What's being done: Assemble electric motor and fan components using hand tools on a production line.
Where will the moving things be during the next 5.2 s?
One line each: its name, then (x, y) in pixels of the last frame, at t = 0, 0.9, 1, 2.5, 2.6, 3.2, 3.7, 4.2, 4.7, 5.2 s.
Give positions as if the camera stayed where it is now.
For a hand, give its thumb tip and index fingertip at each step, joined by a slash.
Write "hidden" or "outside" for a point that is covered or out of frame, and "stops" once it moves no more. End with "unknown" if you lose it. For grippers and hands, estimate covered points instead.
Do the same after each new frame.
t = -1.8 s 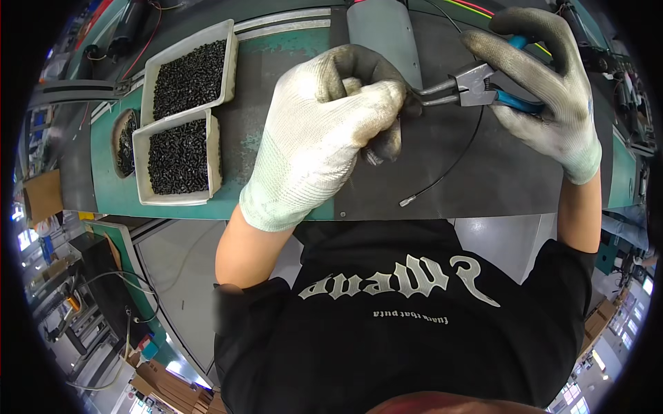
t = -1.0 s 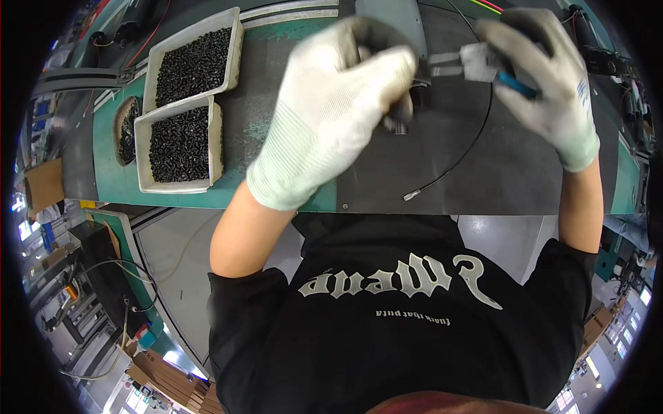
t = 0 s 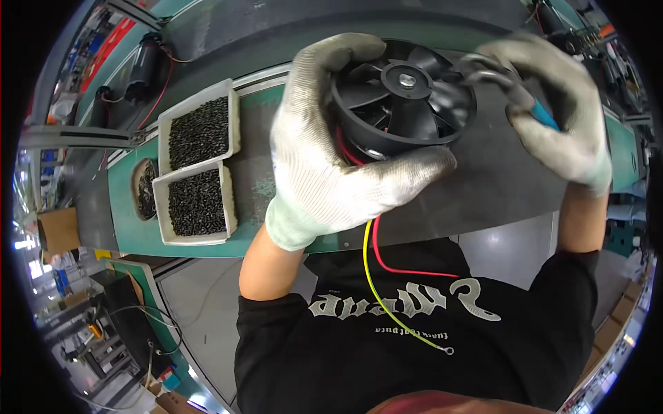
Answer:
blue-handled circlip pliers: (518, 95) (501, 97) (473, 97) (466, 84) stops
grey electric motor with fan: (403, 101) (421, 155) (407, 158) outside outside stops
grey electric motor with fan: (144, 68) (144, 68) (144, 68) (144, 68) (144, 68) (162, 63) (150, 58) (299, 35) (372, 93) (362, 102)
left hand: (413, 155)/(368, 46) (429, 241)/(406, 101) (418, 244)/(375, 116) (159, 244)/(152, 242) (147, 238)/(140, 237) (159, 227)/(147, 222) (162, 224)/(149, 221) (155, 219)/(145, 220) (175, 141)/(164, 130) (173, 131)/(163, 121)
right hand: (519, 119)/(488, 62) (526, 100)/(482, 27) (482, 107)/(451, 48) outside outside (149, 98)/(160, 98) (159, 85)/(174, 74) (362, 69)/(374, 64) (399, 180)/(402, 170) (573, 136)/(574, 123)

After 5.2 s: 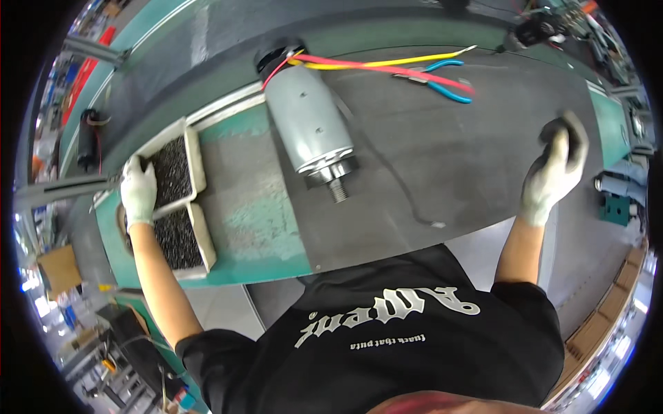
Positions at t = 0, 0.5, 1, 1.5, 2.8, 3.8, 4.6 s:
grey electric motor with fan: (308, 117) (308, 117) (308, 117) (308, 117) (299, 150) (307, 128) (318, 148)
pneumatic screwdriver: (535, 30) (535, 21) (545, 185) (471, 211) (301, 227) hidden (528, 160)
left hand: (147, 163)/(137, 154) (156, 166)/(147, 154) (180, 195)/(178, 180) (323, 232)/(359, 220) (320, 193)/(343, 189) (355, 188)/(354, 196) (172, 220)/(163, 217)
right hand: (557, 127)/(558, 112) (523, 25)/(511, 1) (579, 171)/(570, 104) (575, 201)/(533, 104) (402, 114)/(378, 67) unknown

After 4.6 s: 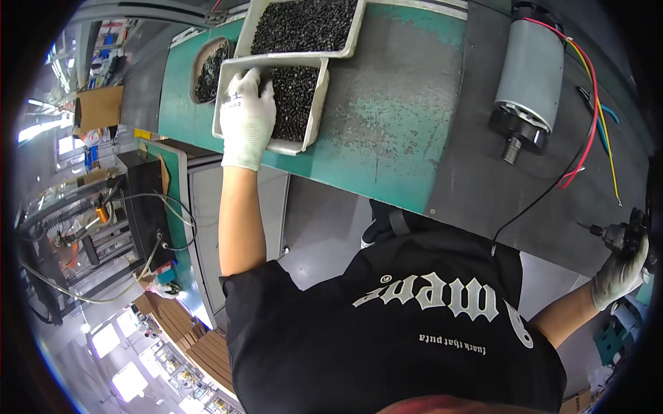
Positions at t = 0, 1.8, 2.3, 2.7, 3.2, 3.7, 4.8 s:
grey electric motor with fan: (529, 78) (529, 78) (529, 78) (529, 78) (532, 104) (545, 116) (541, 100)
pneumatic screwdriver: (625, 236) hidden (591, 248) (592, 232) (603, 198) (580, 195) (649, 207)
left hand: (270, 81)/(259, 75) (517, 178)/(524, 179) (519, 194)/(520, 199) (518, 173)/(516, 201) (515, 150)/(522, 159) (535, 176)/(530, 182) (522, 159)/(543, 177)

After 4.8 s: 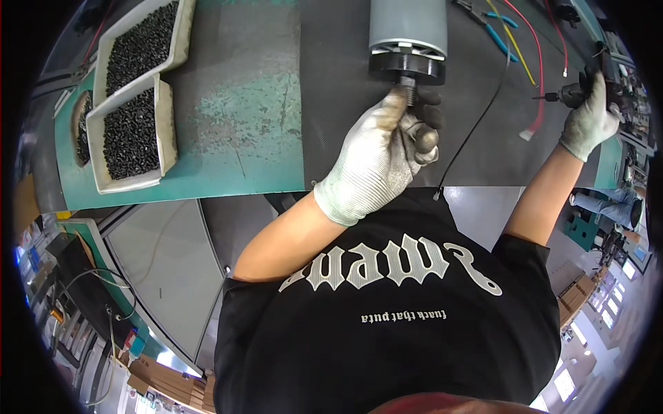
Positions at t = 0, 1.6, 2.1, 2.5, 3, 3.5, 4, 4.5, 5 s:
blue-handled circlip pliers: (489, 23) hidden hidden hidden (598, 119) (588, 104) (554, 49) (531, 37) (537, 53)
grey electric motor with fan: (408, 25) (420, 12) stops
pneumatic screwdriver: (582, 95) hidden (582, 67) stops
left hand: (399, 90)/(432, 101) (76, 163)/(73, 163) (80, 140)/(77, 136) (77, 135)/(78, 128) (73, 139)/(72, 123) (82, 115)/(84, 102) outside outside outside

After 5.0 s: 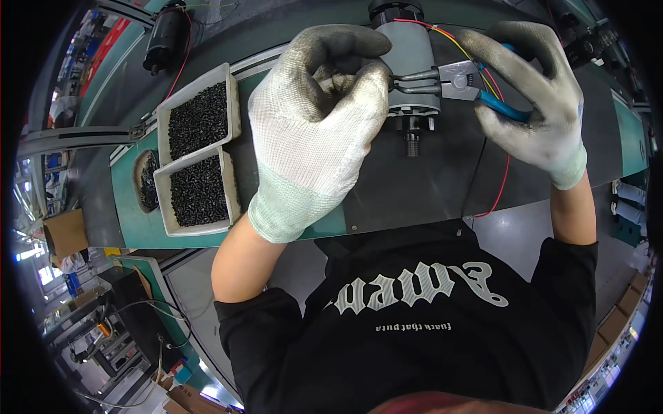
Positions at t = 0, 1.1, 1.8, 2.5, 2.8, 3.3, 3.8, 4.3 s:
blue-handled circlip pliers: (466, 82) (553, 95) (556, 91) (481, 44) stops
grey electric motor with fan: (407, 60) (453, 104) (458, 110) (402, 127) (437, 167) outside outside outside
grey electric motor with fan: (166, 37) (166, 37) (166, 37) (166, 37) (166, 37) (166, 37) (166, 37) (133, 48)
left hand: (380, 69)/(376, 42) (494, 198)/(466, 27) (488, 203)/(472, 73) (444, 224)/(400, 108) (459, 255)/(466, 139) (376, 323)/(379, 289) (152, 233)/(145, 239) (152, 215)/(143, 223)
right hand: (502, 97)/(471, 36) (589, 125)/(550, 39) (522, 95)/(457, 18) (445, 190)/(437, 102) (449, 217)/(417, 101) outside (175, 49)/(185, 37) outside

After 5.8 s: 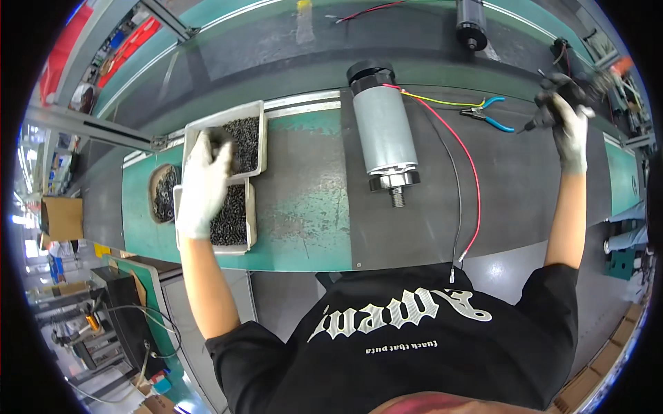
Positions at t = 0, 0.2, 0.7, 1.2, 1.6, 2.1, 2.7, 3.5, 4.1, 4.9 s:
grey electric motor with fan: (383, 126) (383, 126) (383, 126) (383, 126) (383, 126) (383, 126) (390, 149) (399, 144) (396, 129) (403, 118)
pneumatic screwdriver: (568, 101) (553, 144) (542, 177) (492, 195) (469, 204) (464, 192) (469, 166) (415, 191) (434, 171) (514, 176)
left hand: (229, 149)/(228, 144) (343, 176)/(344, 151) (393, 181)/(413, 164) (415, 208)/(418, 209) (420, 216)/(431, 231) (379, 190)/(405, 195) (400, 196)/(403, 191) (404, 195)/(402, 192) (399, 191)/(399, 189) (203, 202)/(195, 196)
right hand: (554, 95)/(549, 76) (598, 136)/(589, 91) (575, 157)/(563, 99) (565, 180)/(552, 135) (536, 176)/(517, 138) (537, 176)/(515, 141) (488, 115)/(504, 83) (494, 175)/(455, 134) (463, 137)/(465, 92) (541, 161)/(535, 142)

